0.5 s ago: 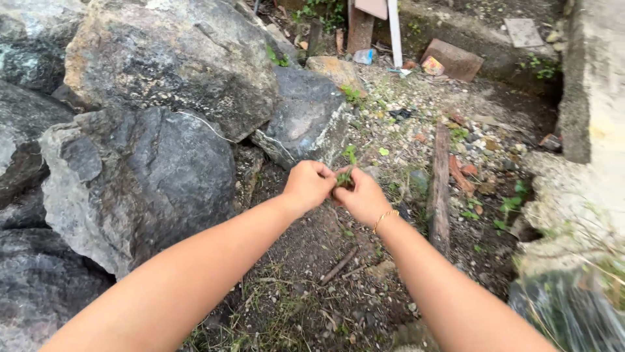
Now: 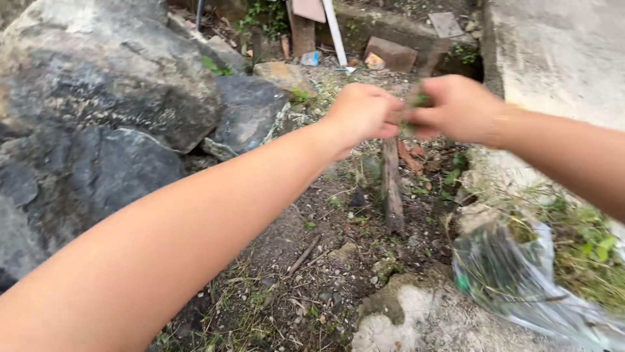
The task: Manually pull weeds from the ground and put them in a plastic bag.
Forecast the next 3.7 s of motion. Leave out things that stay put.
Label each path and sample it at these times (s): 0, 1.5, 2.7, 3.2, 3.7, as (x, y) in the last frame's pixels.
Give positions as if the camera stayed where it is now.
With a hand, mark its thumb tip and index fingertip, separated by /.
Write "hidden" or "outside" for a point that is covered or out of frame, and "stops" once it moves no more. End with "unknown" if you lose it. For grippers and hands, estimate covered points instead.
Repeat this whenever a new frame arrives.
left hand: (389, 100)/(397, 103) (366, 183)/(365, 171) (326, 222)/(325, 214) (319, 228)/(319, 220) (306, 239)/(305, 231)
right hand: (406, 117)/(417, 121) (389, 195)/(378, 192) (386, 240)/(392, 237) (378, 255)/(387, 251) (386, 249)/(391, 248)

